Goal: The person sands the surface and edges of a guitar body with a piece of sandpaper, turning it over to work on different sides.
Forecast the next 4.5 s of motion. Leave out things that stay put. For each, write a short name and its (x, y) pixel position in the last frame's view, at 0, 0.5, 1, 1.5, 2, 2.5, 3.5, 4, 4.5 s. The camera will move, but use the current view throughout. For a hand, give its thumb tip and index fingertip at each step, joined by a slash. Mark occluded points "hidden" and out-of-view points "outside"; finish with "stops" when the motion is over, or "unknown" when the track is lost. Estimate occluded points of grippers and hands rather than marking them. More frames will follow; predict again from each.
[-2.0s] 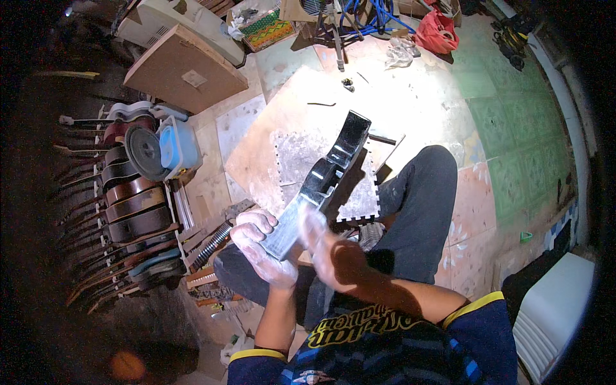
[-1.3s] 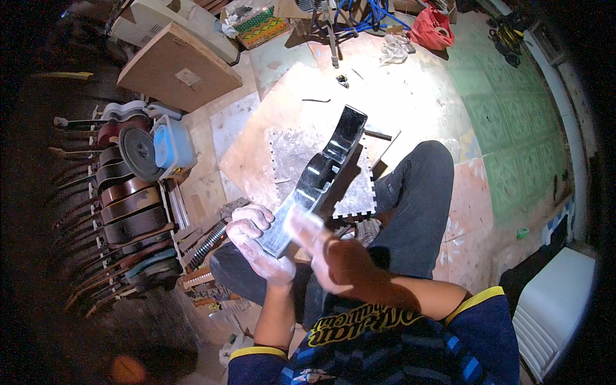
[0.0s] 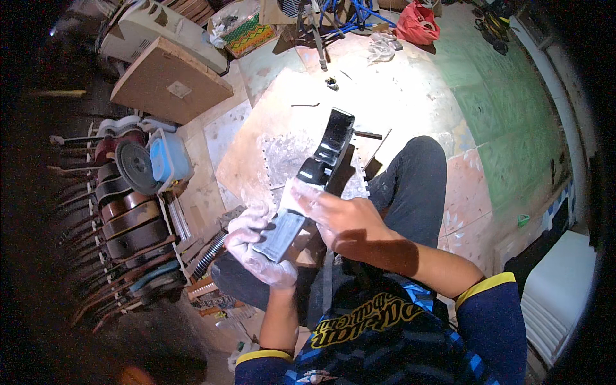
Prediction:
black electric guitar body: (311, 179) (306, 177) (304, 173) (298, 172) (299, 170) (309, 163) (306, 175) (308, 170) (304, 171)
folded white sandpaper: (297, 195) (337, 227) (351, 219) (275, 220) (296, 199) (299, 199) (303, 193) (305, 202) (298, 201)
left hand: (244, 266)/(254, 236) (281, 221)/(262, 211) (210, 236)/(239, 230) (233, 233)/(254, 227) (234, 244)/(259, 230) (247, 234)/(257, 222) (283, 220)/(273, 237) (262, 209)/(254, 227) (252, 202)/(246, 220)
right hand: (329, 223)/(298, 195) (352, 242)/(332, 225) (358, 238)/(342, 217) (293, 253)/(276, 224) (307, 236)/(291, 202) (319, 236)/(297, 206) (329, 230)/(299, 194) (325, 233)/(295, 193) (321, 237)/(294, 197)

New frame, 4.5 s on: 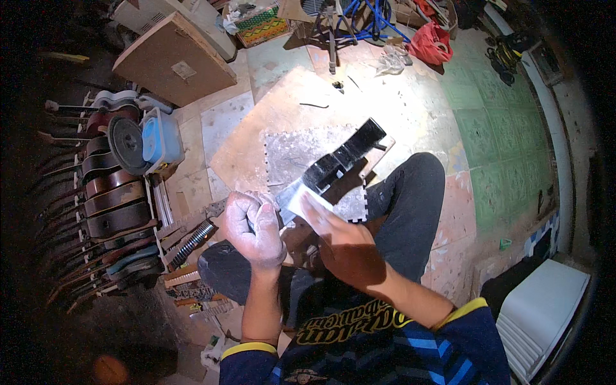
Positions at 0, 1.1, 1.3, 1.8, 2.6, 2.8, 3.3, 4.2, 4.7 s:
black electric guitar body: (324, 173) (325, 174) (328, 177) (331, 179) (335, 187) (332, 189) (331, 193) (343, 201) (331, 202)
folded white sandpaper: (307, 202) (300, 205) (296, 200) (303, 203) (301, 227) (298, 237) (293, 246) (313, 239) (328, 234)
left hand: (266, 199)/(256, 217) (271, 208)/(259, 227) (278, 213)/(265, 231) (279, 213)/(268, 232) (271, 241)/(266, 226) (251, 259)/(252, 201) (247, 306)/(244, 197) (320, 297)/(253, 228) (346, 281)/(271, 274)
right hand: (325, 241)/(305, 198) (317, 247)/(303, 212) (315, 239)/(308, 224) (325, 245)/(311, 218) (317, 262)/(314, 249) (315, 270)/(302, 243) (310, 276)/(289, 238) (343, 252)/(319, 229) (351, 251)/(325, 229)

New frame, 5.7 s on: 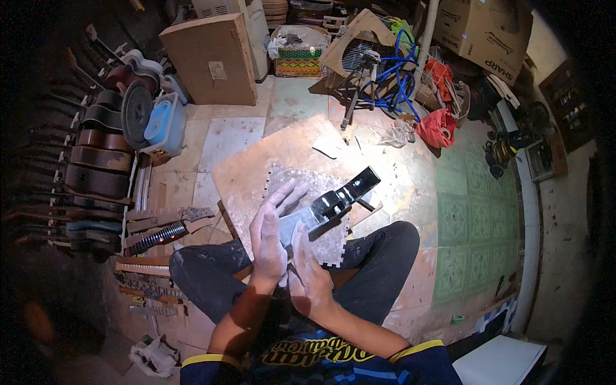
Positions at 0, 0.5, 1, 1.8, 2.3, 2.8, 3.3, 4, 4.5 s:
black electric guitar body: (323, 209) (301, 198) (300, 189) (304, 195) (330, 211) (334, 214) (332, 214) (342, 220) (345, 224)
folded white sandpaper: (298, 237) (340, 240) (331, 239) (330, 239) (259, 230) (284, 230) (289, 236) (304, 252) (305, 252)
left hand: (266, 208)/(288, 182) (266, 176)/(234, 170) (225, 147)/(226, 141) (216, 163)/(234, 162) (248, 211)/(260, 217) (242, 225)/(263, 221) (249, 231)/(263, 227) (315, 282)/(266, 208) (319, 293)/(273, 216)
right hand: (299, 264)/(298, 232) (337, 255)/(340, 236) (336, 252)/(335, 236) (334, 252)/(333, 237) (269, 267)/(261, 236) (278, 269)/(281, 229) (278, 271)/(285, 231) (318, 271)/(303, 244) (320, 276)/(305, 255)

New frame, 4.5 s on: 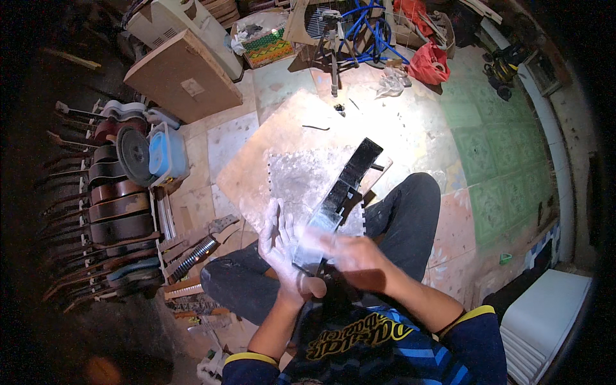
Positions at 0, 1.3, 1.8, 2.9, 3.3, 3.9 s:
black electric guitar body: (334, 202) (326, 200) (322, 205) (329, 206) (331, 220) (338, 212)
folded white sandpaper: (310, 239) (356, 228) (335, 228) (385, 218) (375, 238) (371, 241)
left hand: (321, 282)/(261, 214) (305, 253)/(299, 254) (333, 271)/(324, 268) (331, 295)/(333, 275) (379, 312)/(365, 289) (359, 311)/(350, 289)
right hand: (332, 258)/(309, 241) (367, 250)/(353, 227) (361, 259)/(334, 233) (389, 247)/(368, 217) (372, 253)/(374, 233) (358, 247)/(368, 247)

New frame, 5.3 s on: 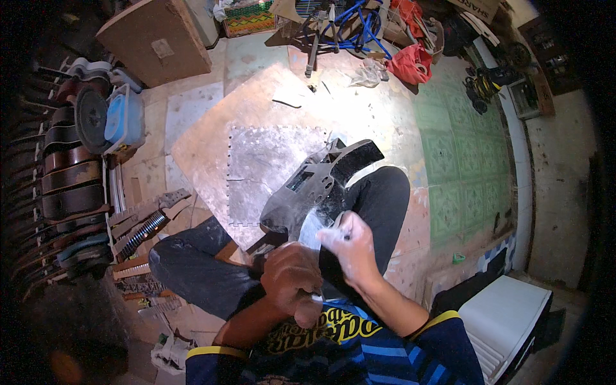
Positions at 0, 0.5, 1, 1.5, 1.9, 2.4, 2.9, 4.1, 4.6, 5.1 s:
black electric guitar body: (312, 196) (313, 195) (309, 193) (304, 190) (304, 192) (301, 191) (302, 193) (316, 190) (313, 189) (305, 185)
folded white sandpaper: (332, 234) (332, 238) (338, 230) (332, 220) (332, 210) (334, 214) (340, 225) (365, 226) (336, 228) (331, 218)
left hand: (323, 309)/(311, 283) (326, 301)/(310, 286) (318, 315)/(313, 277) (332, 286)/(314, 275) (340, 278)/(318, 274) (343, 276)/(320, 271) (341, 275)/(317, 275) (309, 304)/(302, 274) (338, 305)/(310, 275) (334, 301)/(315, 274)
right hand: (316, 238)/(337, 239) (314, 241)/(336, 242) (321, 222)/(338, 227) (324, 221)/(337, 221) (320, 211)/(336, 214) (321, 208)/(340, 213) (325, 214)/(342, 219) (354, 226)/(368, 228) (323, 216)/(335, 214) (319, 214)/(336, 215)

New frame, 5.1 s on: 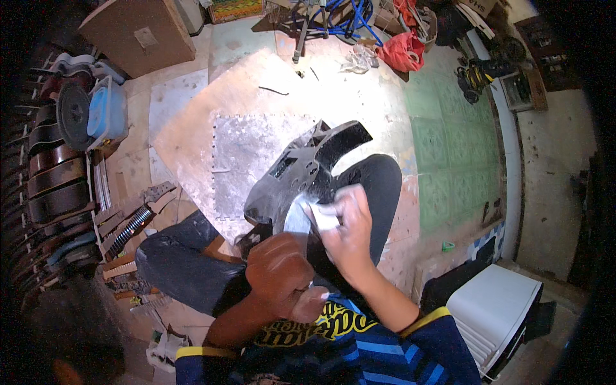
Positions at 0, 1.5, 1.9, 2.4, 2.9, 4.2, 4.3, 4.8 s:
black electric guitar body: (296, 183) (302, 181) (298, 187) (302, 180) (298, 169) (295, 175) (291, 169) (291, 181)
folded white sandpaper: (323, 216) (323, 210) (324, 209) (373, 178) (291, 195) (302, 201) (287, 181) (304, 198)
left hand: (331, 308)/(310, 277) (332, 284)/(306, 279) (339, 285)/(306, 281) (305, 257)/(282, 264) (253, 235)/(248, 229) (254, 229)/(256, 231) (262, 238)/(259, 229) (288, 246)/(271, 254)
right hand: (311, 211)/(329, 212) (302, 216)/(324, 221) (302, 215)/(327, 215) (350, 170)/(361, 179) (298, 195)/(299, 184) (297, 197)/(304, 189) (294, 193)/(301, 184) (298, 196)/(308, 197)

